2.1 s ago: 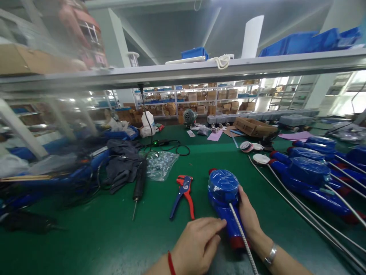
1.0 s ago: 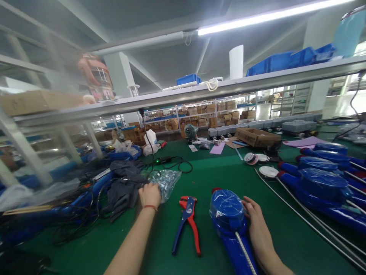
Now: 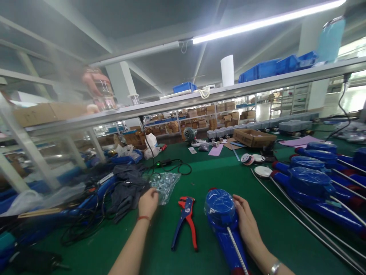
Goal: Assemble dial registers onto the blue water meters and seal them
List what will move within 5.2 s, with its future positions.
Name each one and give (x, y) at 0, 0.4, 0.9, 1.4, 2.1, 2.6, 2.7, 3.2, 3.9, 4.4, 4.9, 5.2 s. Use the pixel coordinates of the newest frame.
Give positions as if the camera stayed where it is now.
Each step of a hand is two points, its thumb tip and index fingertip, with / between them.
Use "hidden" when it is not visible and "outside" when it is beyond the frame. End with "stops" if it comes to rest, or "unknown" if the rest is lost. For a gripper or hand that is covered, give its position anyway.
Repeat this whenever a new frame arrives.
small blue plastic seal with thin wire: (157, 191) (163, 199) (175, 216) (197, 246) (159, 267) (159, 266) (159, 266) (159, 267) (172, 261) hidden hidden hidden
left hand: (155, 192)/(158, 191) (179, 209)/(183, 205) (194, 227)/(197, 220) (210, 238)/(214, 234) (194, 230)/(197, 236) (193, 228)/(195, 235) (193, 228)/(195, 235) (193, 229)/(195, 236) (210, 232)/(212, 231) (215, 238)/(215, 226) (213, 237)/(217, 238) (211, 236)/(214, 240)
right hand: (237, 198)/(233, 196) (240, 228)/(240, 206) (247, 214)/(239, 217) (229, 230)/(224, 233) (243, 209)/(240, 211) (243, 208)/(240, 210) (243, 208)/(240, 210) (242, 209)/(239, 211) (238, 212)/(237, 214) (240, 221)/(242, 222) (240, 229)/(239, 232) (246, 215)/(249, 214)

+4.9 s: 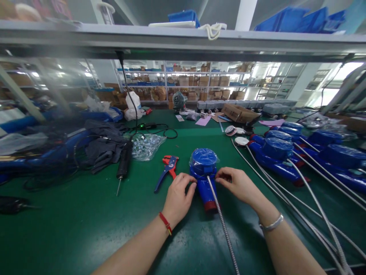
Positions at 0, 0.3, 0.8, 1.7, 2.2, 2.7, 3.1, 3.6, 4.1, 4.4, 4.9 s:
small blue plastic seal with thin wire: hidden hidden hidden (190, 194) (189, 193) (184, 191) (185, 193) (196, 191) (194, 185) (194, 182) (189, 175)
left hand: (194, 183)/(198, 184) (193, 182)/(195, 185) (191, 181)/(194, 185) (200, 192)/(206, 189) (198, 190)/(199, 192) (191, 193)/(193, 195) (196, 191)/(192, 196) (200, 183)/(199, 189) (200, 186)/(194, 186) (195, 179)/(194, 185) (194, 177)/(189, 172)
right hand: (217, 178)/(216, 180) (227, 167)/(228, 167) (216, 176)/(217, 175) (212, 182)/(216, 180) (212, 180)/(215, 181) (210, 178)/(214, 178) (199, 195)/(200, 195) (201, 196)/(201, 198) (208, 187)/(208, 185) stops

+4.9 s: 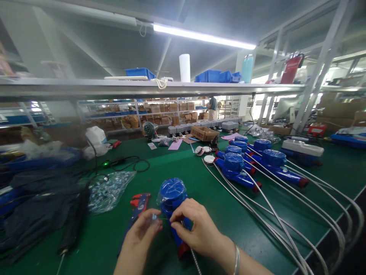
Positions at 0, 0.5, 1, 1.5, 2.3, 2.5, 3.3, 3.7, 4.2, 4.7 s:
small blue plastic seal with thin wire: (154, 217) (157, 215) (157, 216) (158, 216) (159, 217) (159, 217) (168, 223) (168, 227) (170, 228) (172, 230)
left hand: (160, 218)/(158, 211) (160, 218)/(158, 213) (160, 219)/(158, 213) (160, 219)/(158, 214) (161, 221)/(158, 219) (161, 220)/(158, 218) (168, 225)/(166, 226) (169, 227)/(165, 232) (168, 237)/(170, 245) (169, 241)/(175, 237)
right hand: (174, 225)/(172, 224) (175, 224)/(172, 226) (176, 222)/(172, 224) (176, 221)/(172, 223) (173, 226)/(170, 227) (173, 227)/(170, 226) (171, 229)/(172, 228) (170, 226)/(170, 225) (172, 223)/(177, 228) (173, 222)/(180, 229)

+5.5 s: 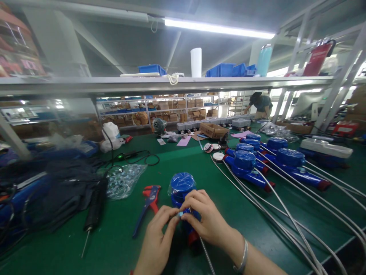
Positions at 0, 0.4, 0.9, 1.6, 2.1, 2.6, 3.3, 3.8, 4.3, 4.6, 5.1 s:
left hand: (179, 216)/(184, 213) (182, 221)/(183, 223) (178, 217)/(183, 213) (182, 221)/(182, 224) (180, 216)/(184, 214) (184, 218)/(184, 222) (183, 216)/(186, 211) (181, 219)/(186, 215) (180, 215)/(185, 208) (181, 215)/(186, 210) (182, 215)/(187, 210)
right hand: (182, 216)/(182, 212) (184, 215)/(189, 218) (182, 216)/(181, 212) (184, 213)/(188, 216) (182, 213)/(182, 212) (181, 212)/(184, 211) (186, 206)/(183, 199) (187, 205)/(179, 199) (183, 211)/(178, 209) (185, 211)/(180, 210) (184, 211)/(180, 211)

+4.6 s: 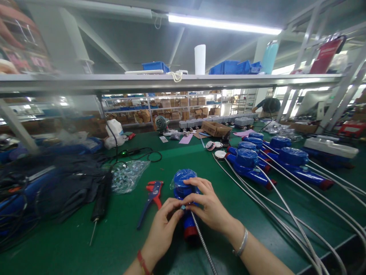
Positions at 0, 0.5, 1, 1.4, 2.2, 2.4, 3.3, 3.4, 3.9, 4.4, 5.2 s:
left hand: (184, 208)/(189, 204) (184, 208)/(190, 205) (185, 208)/(187, 208) (184, 207)/(187, 207) (184, 208)/(188, 206) (184, 208)/(187, 211) (183, 207)/(187, 209) (183, 207)/(187, 209) (179, 215)/(189, 206) (181, 211)/(185, 205) (182, 213)/(189, 207)
right hand: (188, 205)/(183, 204) (186, 205)/(183, 205) (188, 204)/(187, 203) (188, 205)/(187, 203) (186, 203)/(188, 203) (184, 202)/(185, 203) (186, 200)/(184, 203) (186, 200)/(184, 204) (205, 230)/(206, 226) (207, 238)/(207, 237) (206, 240)/(204, 244)

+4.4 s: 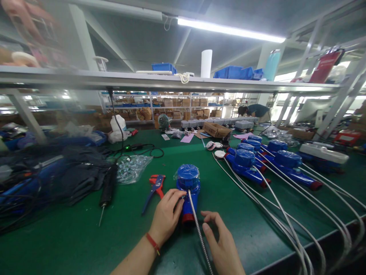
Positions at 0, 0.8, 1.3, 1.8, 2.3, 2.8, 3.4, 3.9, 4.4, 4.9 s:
left hand: (183, 199)/(187, 195) (184, 202)/(190, 197) (184, 203)/(190, 202) (184, 203)/(188, 201) (182, 200)/(184, 195) (179, 198)/(182, 193) (184, 201)/(183, 195) (178, 196)/(180, 192) stops

